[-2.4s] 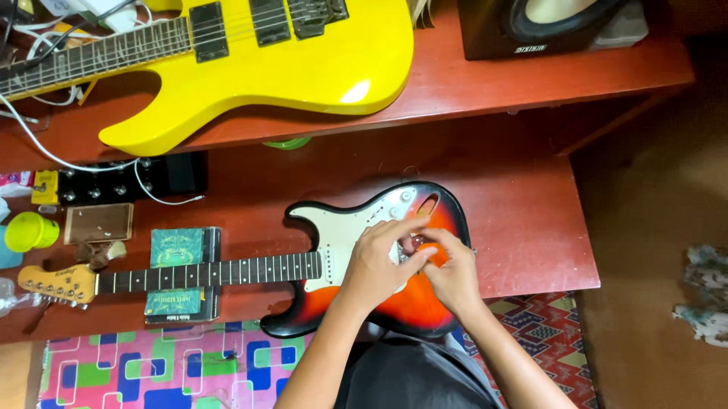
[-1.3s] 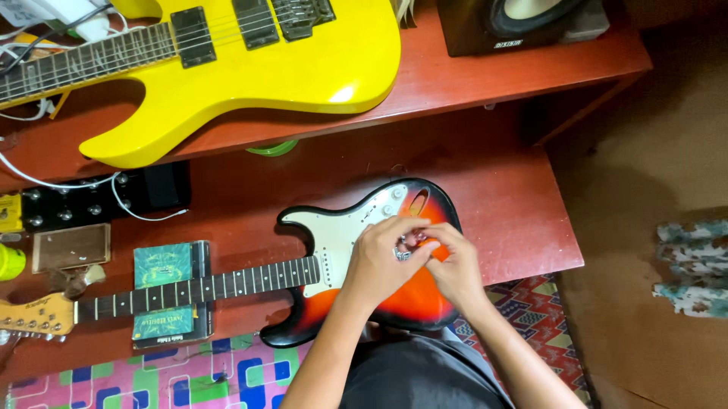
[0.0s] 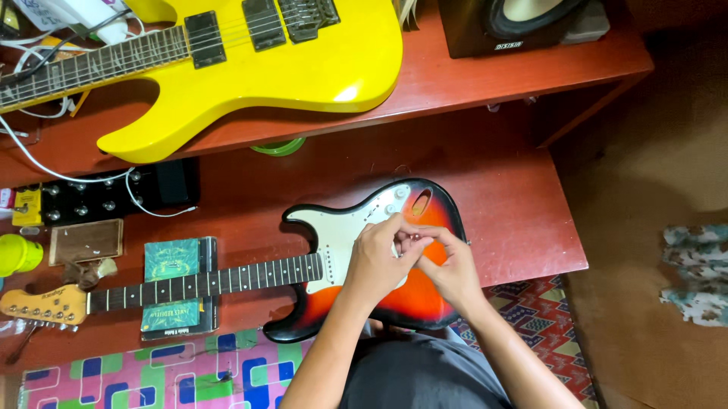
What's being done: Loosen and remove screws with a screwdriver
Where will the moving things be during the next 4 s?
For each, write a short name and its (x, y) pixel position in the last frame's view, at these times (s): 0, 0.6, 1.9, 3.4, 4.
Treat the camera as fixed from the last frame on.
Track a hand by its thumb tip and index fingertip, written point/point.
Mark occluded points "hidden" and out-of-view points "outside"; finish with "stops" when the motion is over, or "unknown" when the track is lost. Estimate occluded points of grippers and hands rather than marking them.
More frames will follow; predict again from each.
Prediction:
red-handled screwdriver: (411, 239) (412, 233) (406, 233) (406, 227) (227, 261)
left hand: (423, 242)/(422, 232) (425, 238)/(425, 224) (418, 238)/(404, 229) (404, 258)/(401, 255) (169, 258)/(170, 258)
right hand: (416, 253)/(414, 231) (417, 242)/(415, 217) (405, 249)/(403, 228) (409, 233)/(399, 215) (230, 257)/(230, 241)

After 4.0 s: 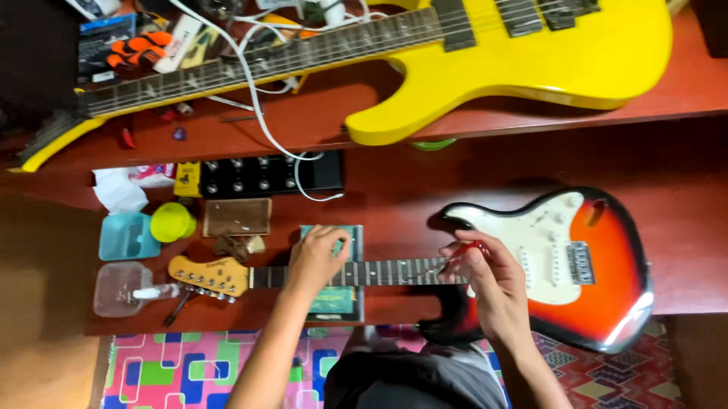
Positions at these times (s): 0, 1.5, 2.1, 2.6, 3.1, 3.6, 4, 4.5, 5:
red-handled screwdriver: (462, 254) (634, 285) (636, 257) (631, 255) (648, 248) (646, 248) (625, 243) (633, 237) (640, 234)
left hand: (345, 242)/(347, 243) (375, 238)/(376, 231) (567, 264)/(567, 260) (572, 263)/(573, 261) (660, 254)/(686, 242) (677, 251)/(679, 234) (658, 245)/(653, 226) (663, 243)/(660, 220) (672, 242)/(672, 223)
right hand: (474, 251)/(459, 233) (645, 280)/(645, 271) (641, 249)/(631, 252) (631, 250)/(622, 252) (624, 256)/(631, 242) (617, 255)/(619, 243) (605, 254)/(605, 239) (613, 250)/(612, 237) (619, 247)/(615, 233)

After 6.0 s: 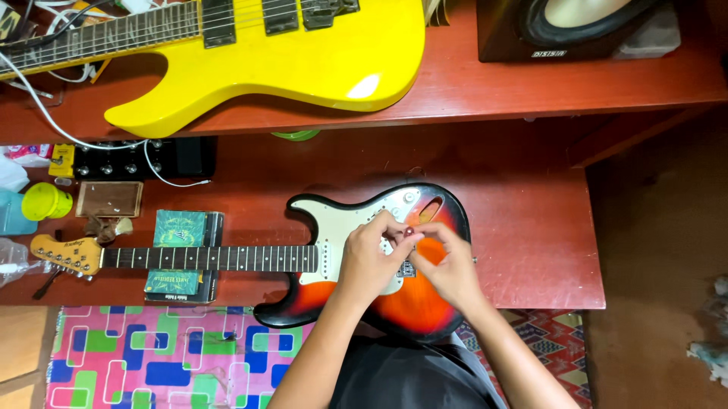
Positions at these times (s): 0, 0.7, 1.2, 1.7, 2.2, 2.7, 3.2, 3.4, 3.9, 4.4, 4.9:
left hand: (415, 241)/(413, 231) (412, 242)/(416, 229) (424, 240)/(427, 222) (415, 237)/(409, 227) (421, 247)/(415, 227) (427, 247)/(426, 234) (415, 239)/(418, 226) (422, 242)/(421, 229) (418, 244)/(421, 230) (402, 240)/(402, 230) (411, 243)/(415, 231)

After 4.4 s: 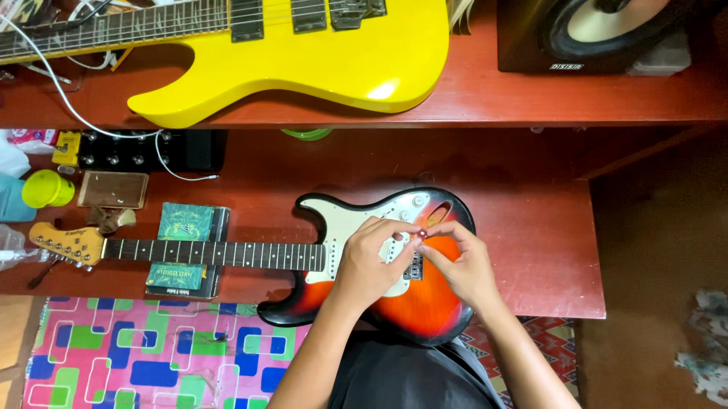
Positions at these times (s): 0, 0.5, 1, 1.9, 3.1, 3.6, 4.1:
red-handled screwdriver: (420, 235) (426, 236) (421, 236) (433, 245) (428, 237) (428, 241) (442, 232)
left hand: (419, 240)/(419, 230) (427, 243)/(432, 231) (421, 240)/(429, 231) (400, 263)/(406, 256) (408, 263)/(405, 262) (404, 261)/(404, 260) (398, 256)/(398, 254)
right hand: (421, 249)/(425, 227) (428, 252)/(430, 227) (421, 252)/(423, 232) (431, 249)/(427, 235) (426, 246)/(426, 222) (420, 245)/(422, 234) (440, 228)/(438, 215)

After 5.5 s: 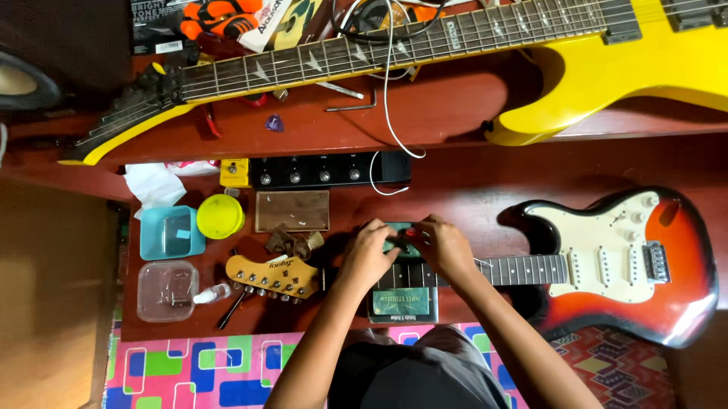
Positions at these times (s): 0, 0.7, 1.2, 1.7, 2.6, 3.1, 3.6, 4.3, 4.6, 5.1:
red-handled screwdriver: (419, 236) (424, 247) (439, 242) (549, 283) (660, 270) (678, 292) (446, 280) (440, 276) (447, 246) (457, 207)
chrome guitar bridge: (656, 262) (656, 262) (656, 262) (656, 262) (652, 260) (673, 282) (406, 294) (314, 208) (315, 202) (312, 198)
left hand: (395, 250)/(394, 237) (398, 255)/(401, 245) (399, 254)/(400, 244) (398, 256)/(399, 244) (654, 282)/(649, 263) (678, 298)/(643, 280) (405, 303)/(406, 284) (315, 219)/(313, 203) (310, 213)/(305, 200) (305, 212)/(305, 201)
right hand: (413, 240)/(415, 234) (417, 259)/(414, 248) (427, 260)/(426, 244) (536, 289)/(537, 281) (655, 277)/(658, 273) (663, 294)/(665, 295) (426, 291)/(416, 281) (411, 274)/(416, 286) (439, 248)/(438, 249) (448, 211)/(447, 199)

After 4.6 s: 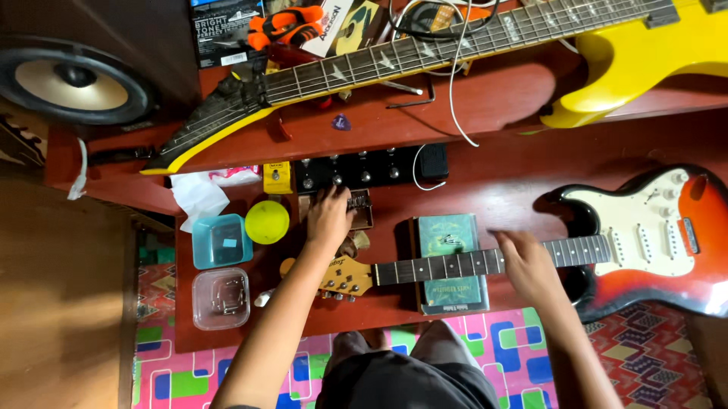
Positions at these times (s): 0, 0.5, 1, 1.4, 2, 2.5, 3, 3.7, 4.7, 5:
red-handled screwdriver: (496, 235) (493, 199) stops
bunch of small screws: (449, 241) (449, 241) (449, 241) (441, 241) (442, 237) (445, 235) (445, 233) (438, 235) (442, 224) (354, 258)
left hand: (352, 214)/(347, 202) (348, 213)/(347, 201) (430, 232)/(432, 223) (437, 250)/(438, 245) (437, 247)/(441, 244) (438, 246)/(440, 244) (440, 245)/(440, 239) (426, 242)/(424, 239) (446, 235)/(439, 230) (354, 269)/(353, 262)
right hand: (496, 234)/(491, 236) (491, 201)/(487, 190) (464, 244)/(454, 225) (452, 242)/(454, 240) (453, 241)/(455, 239) (456, 236)/(458, 236) (457, 238)/(462, 238) (452, 236)/(454, 236) (446, 232)/(442, 224) (363, 265)/(356, 260)

